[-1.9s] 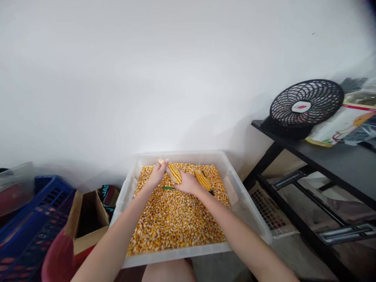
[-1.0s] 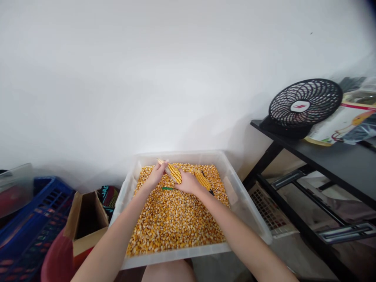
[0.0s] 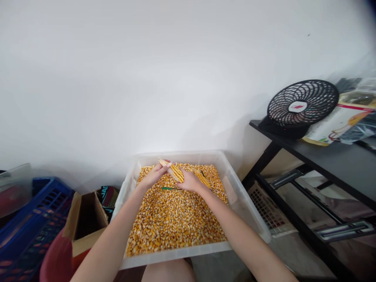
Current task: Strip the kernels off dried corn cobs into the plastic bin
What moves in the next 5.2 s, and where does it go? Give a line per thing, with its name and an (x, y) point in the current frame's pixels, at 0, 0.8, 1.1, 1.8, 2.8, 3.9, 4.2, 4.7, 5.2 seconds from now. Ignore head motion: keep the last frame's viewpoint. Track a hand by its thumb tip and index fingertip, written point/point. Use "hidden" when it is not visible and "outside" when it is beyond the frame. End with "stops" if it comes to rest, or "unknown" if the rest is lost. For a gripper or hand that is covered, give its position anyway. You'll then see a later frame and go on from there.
partly shelled dried corn cob: (173, 170) (171, 171) (173, 169) (170, 170) (169, 170) (166, 172) (166, 172) (164, 176) (165, 179)
left hand: (170, 166)/(172, 163) (167, 163)/(166, 172) (169, 165)/(169, 164) (168, 162)/(167, 161) (173, 170)/(169, 163) (168, 160)/(169, 167) (168, 161)/(169, 167) (161, 159)/(162, 166) (164, 160)/(165, 168)
right hand: (177, 184)/(176, 172) (175, 185)/(178, 173) (176, 182)/(179, 172) (173, 186)/(175, 175) (171, 189)/(169, 177) (161, 190)/(159, 178) (163, 188)/(161, 177) (162, 190)/(160, 181) (165, 182)/(162, 179)

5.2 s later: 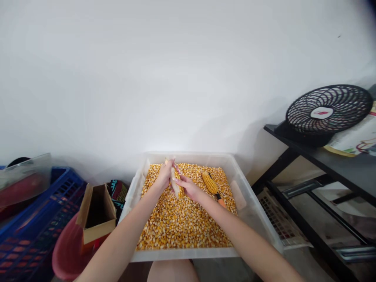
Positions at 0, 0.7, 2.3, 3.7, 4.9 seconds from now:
right hand: (175, 180)/(171, 177) (171, 183)/(172, 171) (168, 190)/(168, 183) (170, 188)/(167, 182) (170, 188)/(168, 187)

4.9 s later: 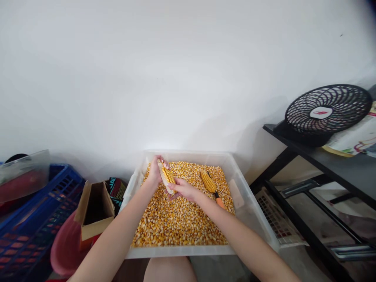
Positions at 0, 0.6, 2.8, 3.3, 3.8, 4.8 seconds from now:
partly shelled dried corn cob: (166, 175) (167, 176) (186, 181) (184, 180) (186, 178) (197, 178)
left hand: (162, 156)/(161, 162) (162, 157)/(162, 162) (190, 171)/(192, 168) (186, 168)/(188, 167) unknown
right hand: (168, 186)/(167, 185) (168, 183)/(167, 184) (190, 163)/(187, 166) (189, 163)/(185, 164) (193, 161)/(191, 163) (203, 156)/(201, 163)

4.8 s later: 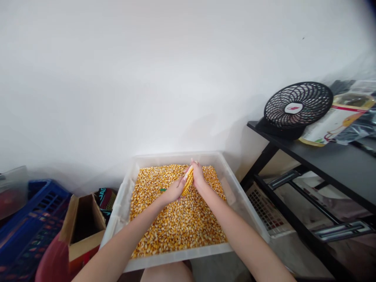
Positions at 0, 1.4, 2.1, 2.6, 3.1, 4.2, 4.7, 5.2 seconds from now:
partly shelled dried corn cob: (188, 180) (180, 177) (174, 174) (176, 175) (174, 173) (168, 168) (163, 182) (165, 184)
right hand: (193, 158)/(191, 165) (185, 168)/(179, 172) (176, 168)/(170, 169) (181, 169)/(173, 172) (178, 171)/(171, 175) (171, 170)/(167, 169) (163, 181)/(162, 187) (167, 177)/(161, 187)

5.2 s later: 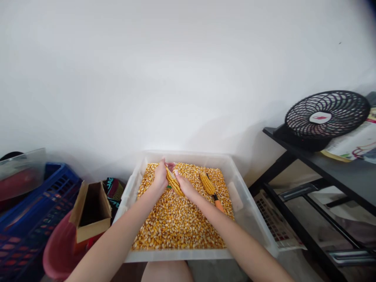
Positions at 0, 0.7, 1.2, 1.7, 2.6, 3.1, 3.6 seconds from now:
partly shelled dried corn cob: (173, 180) (172, 181) (170, 180) (167, 178) (165, 177) stops
left hand: (165, 158)/(168, 163) (163, 160)/(165, 164) (161, 159)/(163, 164) (156, 158)/(158, 162) (152, 159)/(153, 163) (153, 159)/(154, 163) (152, 163)/(153, 165)
right hand: (176, 174)/(169, 183) (176, 172)/(168, 182) (172, 175)/(168, 180) (171, 179)/(166, 176) stops

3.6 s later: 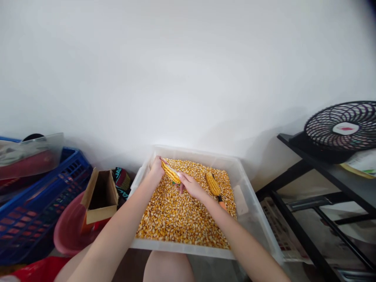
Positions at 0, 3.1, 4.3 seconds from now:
partly shelled dried corn cob: (171, 172) (180, 172) (188, 164)
left hand: (161, 157)/(162, 159) (175, 152)/(179, 159) (192, 159)/(190, 158)
right hand: (179, 175)/(174, 175) (185, 167)/(181, 176) (185, 175)/(186, 170)

